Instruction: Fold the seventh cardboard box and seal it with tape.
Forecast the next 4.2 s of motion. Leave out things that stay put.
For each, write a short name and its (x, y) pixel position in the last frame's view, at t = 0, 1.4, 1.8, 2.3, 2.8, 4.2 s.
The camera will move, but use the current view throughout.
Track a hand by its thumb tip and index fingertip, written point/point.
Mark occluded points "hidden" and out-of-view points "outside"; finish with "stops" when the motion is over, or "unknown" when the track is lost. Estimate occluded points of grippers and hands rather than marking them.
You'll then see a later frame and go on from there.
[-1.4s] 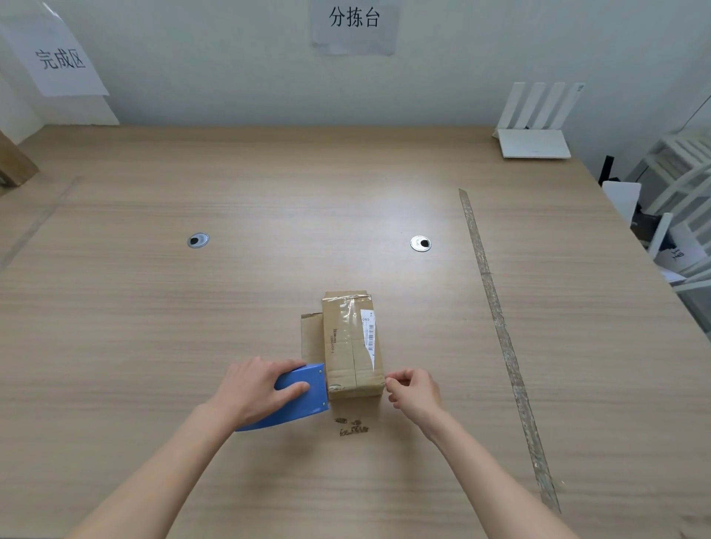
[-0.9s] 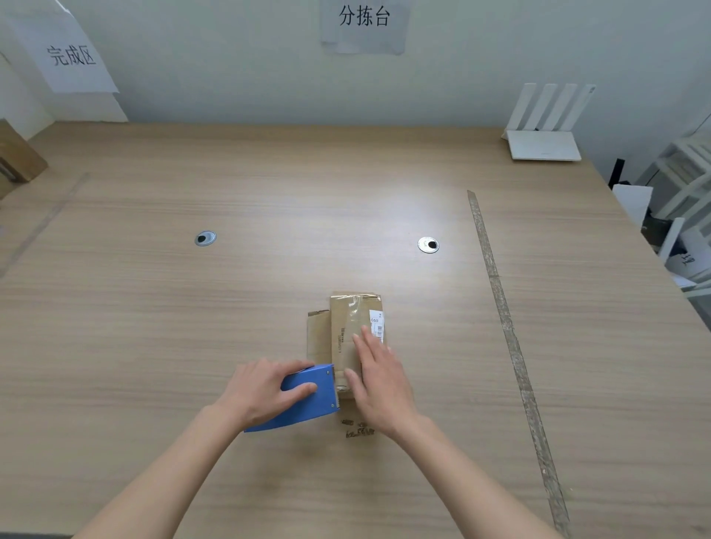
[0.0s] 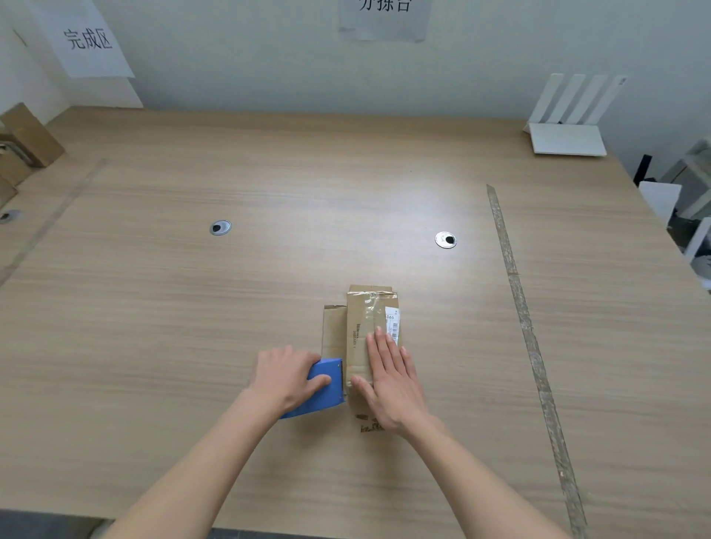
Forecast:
blue tape dispenser: (308, 389) (268, 372) stops
left hand: (324, 372)/(303, 370) (361, 384)/(366, 349) (358, 393)/(363, 359) (374, 387)/(361, 362) (377, 384)/(363, 360) (388, 368)/(369, 317)
right hand: (356, 374)/(373, 330) (390, 385)/(382, 348) (388, 381)/(382, 347) (404, 390)/(392, 354) (403, 385)/(393, 356) (393, 333)/(394, 285)

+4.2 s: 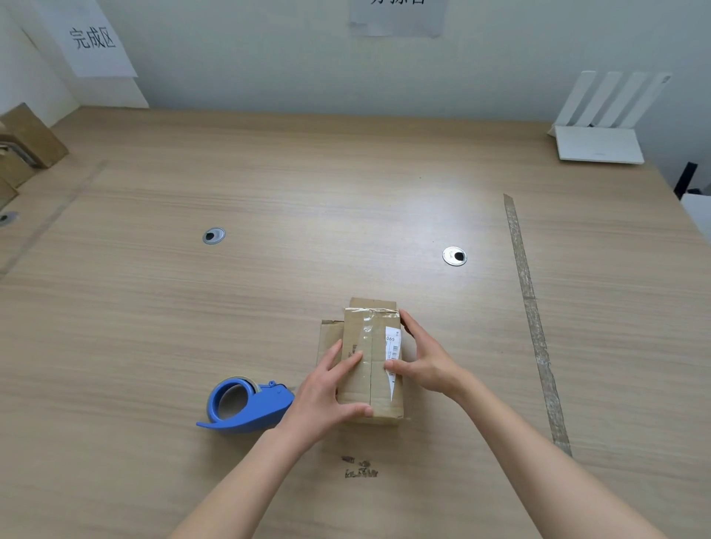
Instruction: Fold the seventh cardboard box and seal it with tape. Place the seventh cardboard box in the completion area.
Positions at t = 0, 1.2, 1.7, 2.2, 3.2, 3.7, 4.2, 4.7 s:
small cardboard box with white label: (371, 361) (403, 385) (421, 272) (290, 107) hidden outside outside outside
left hand: (377, 410)/(361, 347) (375, 403)/(349, 378) (350, 270)/(343, 260) (146, 142)/(161, 96) unknown
right hand: (387, 366)/(390, 311) (436, 395)/(452, 360) (485, 274)/(494, 277) (422, 103)/outside unknown

